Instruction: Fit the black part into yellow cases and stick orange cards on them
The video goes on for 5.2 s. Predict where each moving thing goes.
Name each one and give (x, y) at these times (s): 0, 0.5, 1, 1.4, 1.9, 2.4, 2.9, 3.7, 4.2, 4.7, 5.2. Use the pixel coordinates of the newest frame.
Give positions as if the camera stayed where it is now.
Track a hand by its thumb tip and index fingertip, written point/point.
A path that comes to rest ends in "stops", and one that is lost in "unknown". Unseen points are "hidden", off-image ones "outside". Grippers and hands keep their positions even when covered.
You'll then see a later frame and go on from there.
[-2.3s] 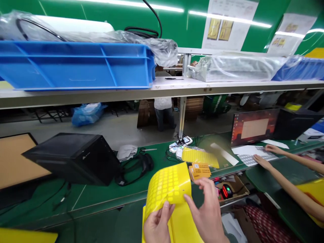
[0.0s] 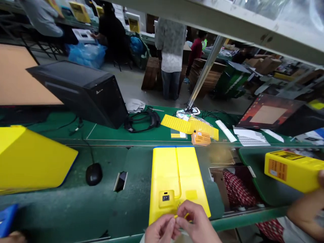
small yellow sticker: (176, 217) hidden hidden hidden hidden hidden hidden hidden hidden hidden (164, 207)
right hand: (178, 219)/(179, 217) (174, 198)/(171, 203) (171, 194)/(169, 199) (170, 194)/(167, 196) (165, 205)/(165, 204) (174, 194)/(171, 197) (171, 194)/(168, 196) (170, 193)/(166, 197) (168, 193)/(165, 197) (172, 194)/(168, 196) (166, 208)/(164, 211)

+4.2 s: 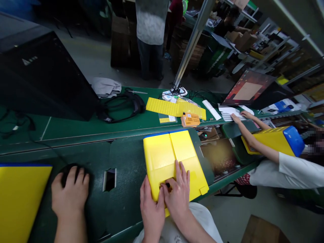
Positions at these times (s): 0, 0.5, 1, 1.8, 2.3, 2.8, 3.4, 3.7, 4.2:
left hand: (159, 186)/(148, 176) (159, 188)/(148, 177) (170, 197)/(167, 206) (160, 186)/(148, 176) (163, 193)/(163, 193) (160, 186)/(148, 176) stops
right hand: (167, 182)/(165, 186) (172, 183)/(168, 185) (168, 200)/(167, 202) (172, 183)/(169, 188) (169, 194)/(167, 196) (174, 182)/(169, 185) (171, 180)/(169, 185) stops

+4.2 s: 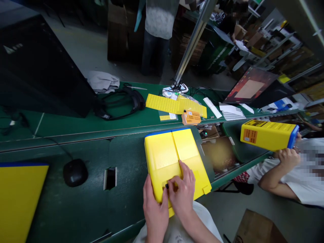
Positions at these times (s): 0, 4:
yellow case with blue edge: (175, 165) (159, 150)
left hand: (163, 187)/(150, 176) (212, 161)/(205, 162)
right hand: (173, 180)/(170, 186) (231, 136)/(225, 136)

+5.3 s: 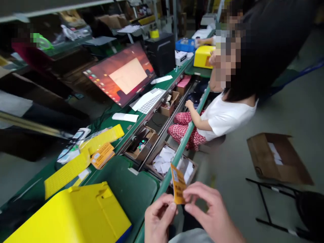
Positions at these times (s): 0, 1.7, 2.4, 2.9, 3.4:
yellow case with blue edge: (73, 219) (73, 219) (73, 219) outside outside
orange printed card: (178, 184) (229, 187) (132, 235) outside outside
left hand: (176, 202)/(176, 210) (181, 186)/(182, 189) outside outside outside
right hand: (186, 199)/(185, 194) (237, 187)/(240, 191) (140, 232)/(142, 218) outside outside

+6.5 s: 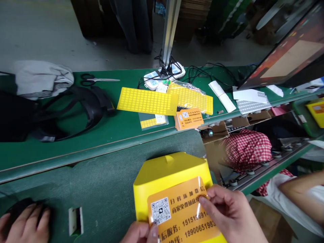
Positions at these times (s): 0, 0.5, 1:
right hand: (197, 198)/(202, 213) (197, 196)/(207, 208) (196, 195)/(206, 207)

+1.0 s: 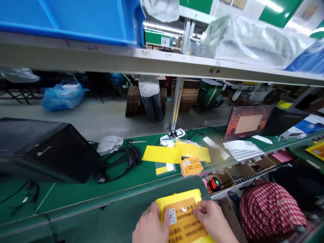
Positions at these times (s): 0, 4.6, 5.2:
orange printed card: hidden (193, 163) (201, 152)
right hand: (194, 209)/(201, 218) (199, 164)/(201, 165) (209, 155)/(206, 161)

